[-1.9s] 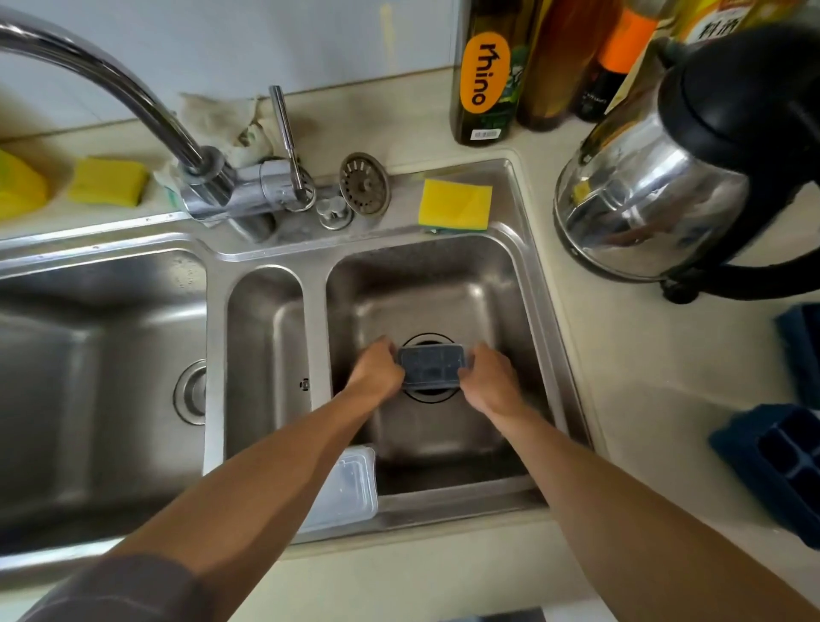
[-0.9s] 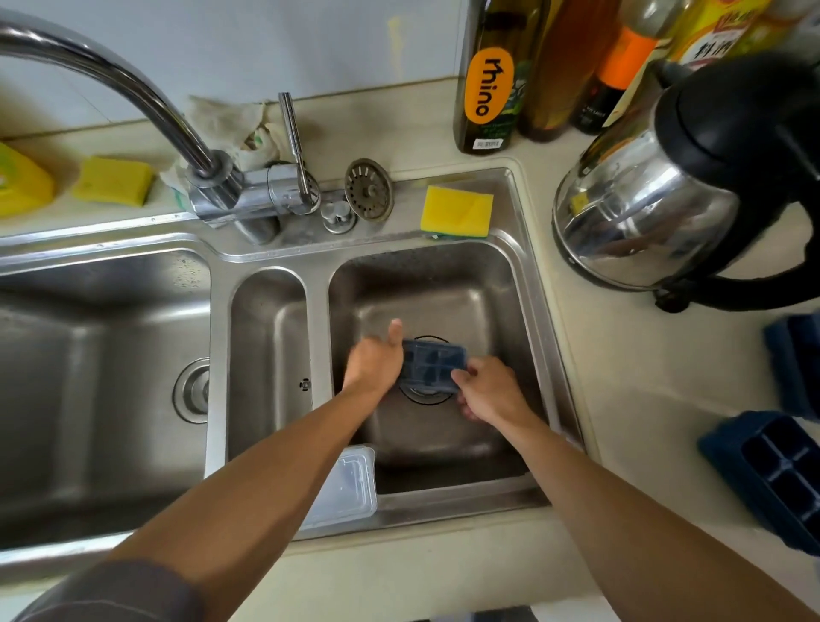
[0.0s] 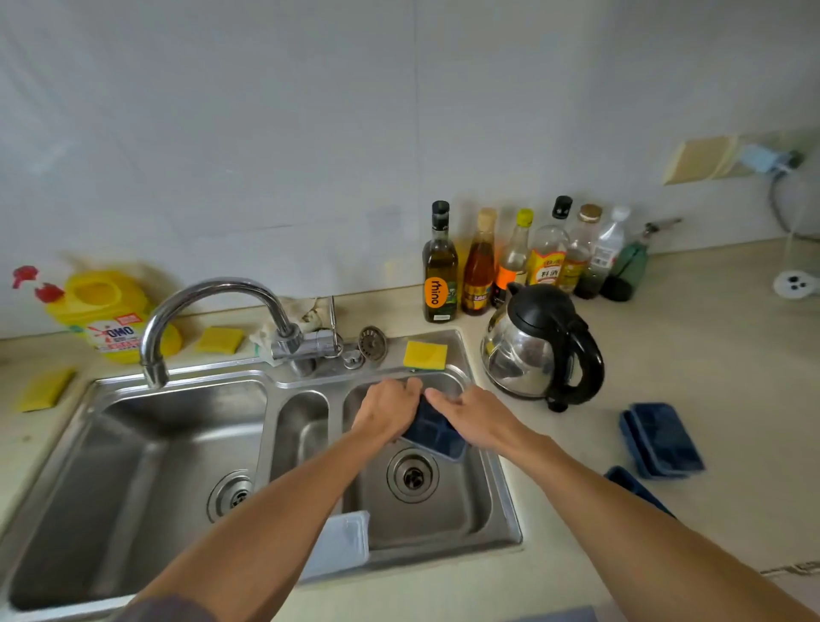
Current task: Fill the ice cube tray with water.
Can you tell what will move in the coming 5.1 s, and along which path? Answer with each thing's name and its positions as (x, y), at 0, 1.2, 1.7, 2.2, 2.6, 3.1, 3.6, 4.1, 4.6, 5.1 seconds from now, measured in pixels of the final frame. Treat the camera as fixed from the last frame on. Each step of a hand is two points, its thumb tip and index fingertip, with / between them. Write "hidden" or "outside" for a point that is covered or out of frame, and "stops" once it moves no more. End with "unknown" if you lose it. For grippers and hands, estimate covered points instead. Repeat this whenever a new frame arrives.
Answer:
blue ice cube tray with clear lid: (433, 428) (430, 421) (406, 386) (445, 398) (551, 416) (673, 419) (669, 430) (673, 430) stops
blue ice cube tray: (637, 489) (637, 489) (637, 489) (637, 489) (637, 489) (637, 489) (637, 489) (637, 489) (633, 513) (637, 516)
left hand: (410, 379)/(409, 409) (413, 369)/(422, 397) (391, 340)/(400, 367) (433, 352)/(434, 376) (523, 375)/(527, 397) (665, 411)/(663, 436) (653, 427)/(647, 437) (648, 415)/(634, 410) (591, 485)/(597, 487) (579, 497)/(594, 495)
right hand: (425, 388)/(447, 431) (427, 355)/(423, 400) (411, 348)/(409, 384) (451, 360)/(449, 402) (568, 401)/(566, 419) (690, 416)/(685, 428) (700, 423)/(688, 430) (695, 426)/(711, 441) (678, 511)/(692, 526) (676, 520)/(677, 521)

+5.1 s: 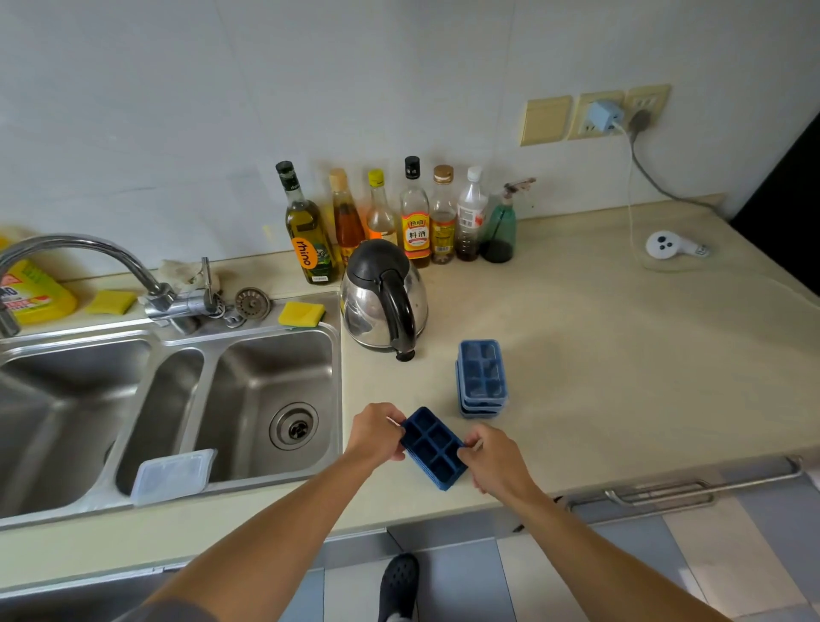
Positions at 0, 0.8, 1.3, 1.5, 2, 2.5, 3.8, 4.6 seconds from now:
blue ice cube tray: (434, 446) (449, 442) (433, 419) (405, 407) (278, 405) (291, 419) stops
steel kettle with black handle: (383, 296) (383, 296) (383, 296) (383, 296) (383, 296) (383, 296) (381, 298) (368, 339)
left hand: (388, 430)/(402, 429) (400, 434)/(412, 431) (396, 415)/(397, 419) (374, 402)/(376, 405) (246, 400)/(253, 405) (259, 417)/(266, 420) (288, 342)/(296, 348) (312, 370)/(318, 377)
right hand: (464, 448)/(468, 449) (483, 438)/(481, 439) (464, 412)/(466, 425) (432, 395)/(436, 393) (287, 391)/(293, 379) (305, 417)/(302, 403) (400, 265)/(401, 295) (373, 327)/(353, 364)

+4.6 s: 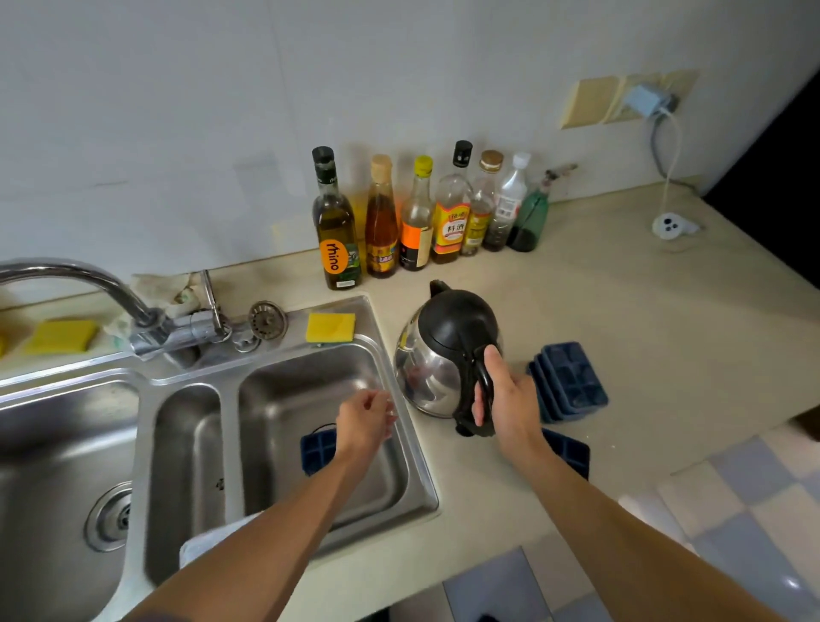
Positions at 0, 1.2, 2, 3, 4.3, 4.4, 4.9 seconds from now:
steel kettle with black handle: (448, 355) (387, 453) (372, 456) (374, 457) (380, 475) (380, 477) (394, 476)
left hand: (379, 397)/(390, 404) (328, 477)/(351, 479) (329, 488)/(340, 499) (323, 484)/(337, 485) (322, 504)/(347, 503) (321, 506)/(348, 506) (328, 502)/(349, 499)
right hand: (485, 349)/(472, 394) (398, 409)/(427, 468) (357, 402)/(389, 454) (357, 397)/(388, 450) (358, 414)/(393, 471) (358, 414)/(395, 472) (372, 412)/(407, 471)

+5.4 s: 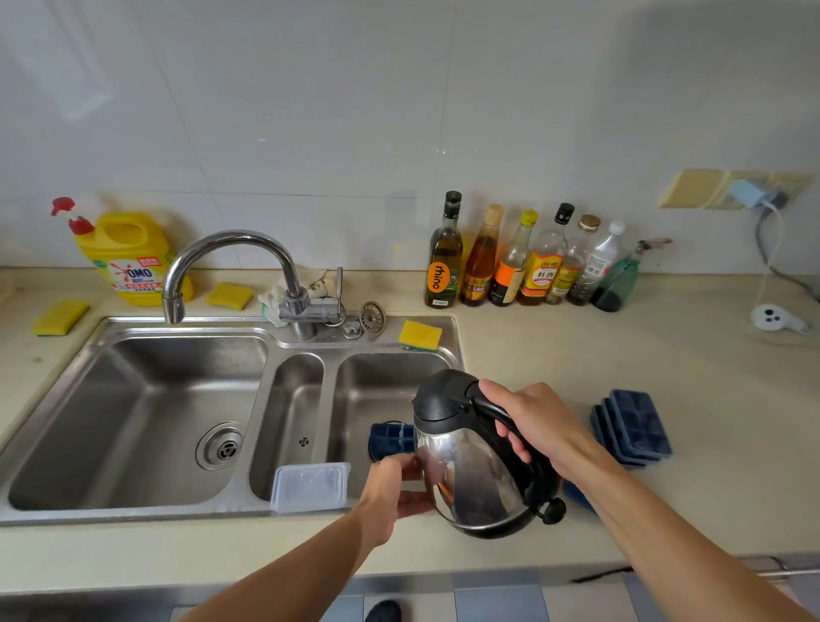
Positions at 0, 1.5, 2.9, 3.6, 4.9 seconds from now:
steel kettle with black handle: (477, 453) (475, 444) (483, 444) (475, 422) (524, 338)
left hand: (411, 461)/(426, 465) (412, 449)/(427, 454) (420, 449)/(437, 455) (421, 415)/(433, 422) (471, 354)/(465, 367)
right hand: (481, 382)/(497, 433) (479, 368)/(493, 417) (490, 368)/(503, 418) (506, 359)/(511, 410) (562, 324)/(573, 326)

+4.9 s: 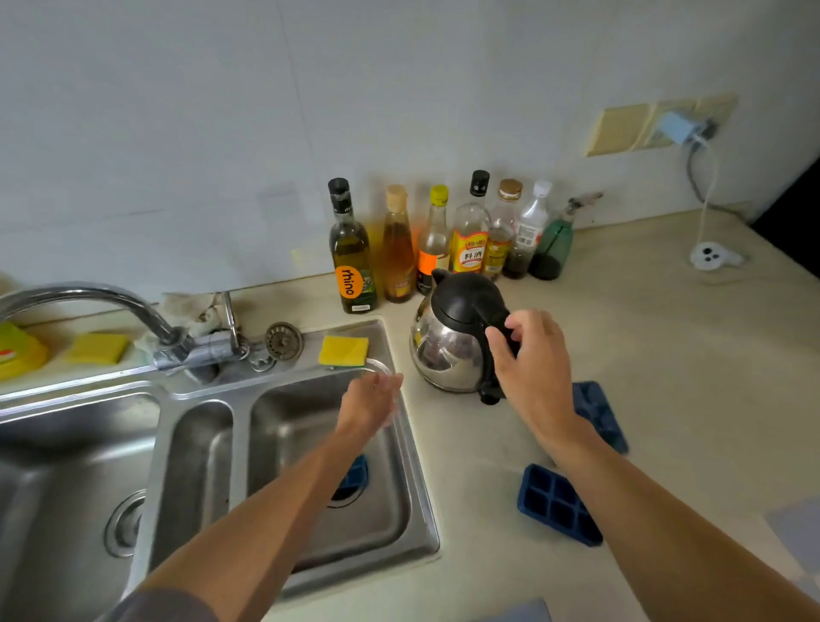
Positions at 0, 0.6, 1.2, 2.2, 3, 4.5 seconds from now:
blue ice cube tray: (351, 476) (351, 476) (351, 476) (351, 476) (340, 472) (354, 435)
clear plastic tray lid: (223, 582) (223, 582) (225, 579) (339, 464) (340, 469) (354, 434)
left hand: (396, 375)/(394, 388) (170, 595)/(177, 602) (166, 591)/(176, 584) (309, 471)/(310, 467) (309, 472)/(311, 472) (323, 380)/(323, 401)
right hand: (489, 331)/(503, 332) (282, 548)/(300, 559) (259, 558)/(270, 577) (365, 470)/(367, 478) (367, 460)/(367, 473) (338, 380)/(358, 413)

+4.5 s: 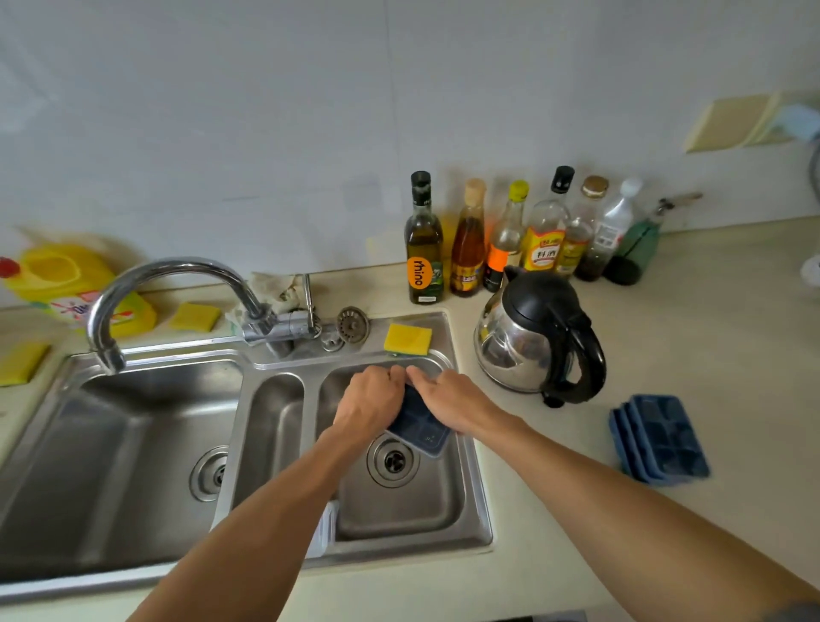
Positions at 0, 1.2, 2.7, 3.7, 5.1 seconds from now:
blue ice cube tray: (418, 421) (419, 402) (419, 404) (684, 422) (670, 427)
clear plastic tray lid: (418, 419) (418, 399) (419, 401) (685, 418) (670, 420)
left hand: (391, 365)/(390, 385) (403, 358)/(404, 393) (406, 359)/(413, 395) (672, 422)/(676, 408) (572, 506)/(581, 502)
right hand: (407, 366)/(423, 400) (432, 324)/(425, 377) (415, 347)/(415, 376) (713, 420)/(708, 438) (672, 533)/(671, 538)

